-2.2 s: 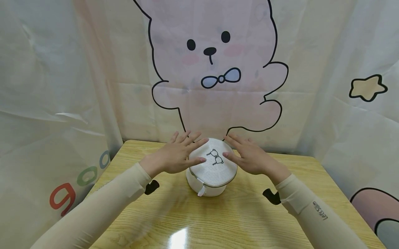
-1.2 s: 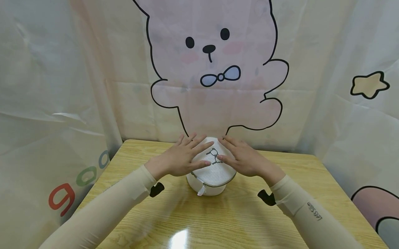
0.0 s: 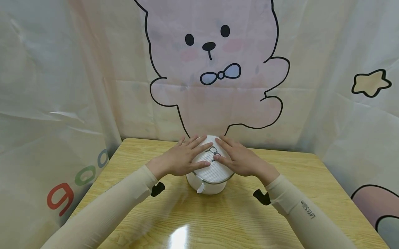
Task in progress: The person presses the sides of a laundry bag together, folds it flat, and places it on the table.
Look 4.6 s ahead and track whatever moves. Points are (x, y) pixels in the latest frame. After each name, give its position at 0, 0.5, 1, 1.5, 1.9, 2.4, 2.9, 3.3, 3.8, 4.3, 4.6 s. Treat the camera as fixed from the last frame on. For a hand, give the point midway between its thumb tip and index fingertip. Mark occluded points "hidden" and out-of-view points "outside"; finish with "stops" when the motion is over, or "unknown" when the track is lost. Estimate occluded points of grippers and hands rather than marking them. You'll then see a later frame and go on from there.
right hand: (218, 149) (217, 149) (217, 149) (216, 150) (216, 152) (216, 155) (216, 157) (216, 159) unknown

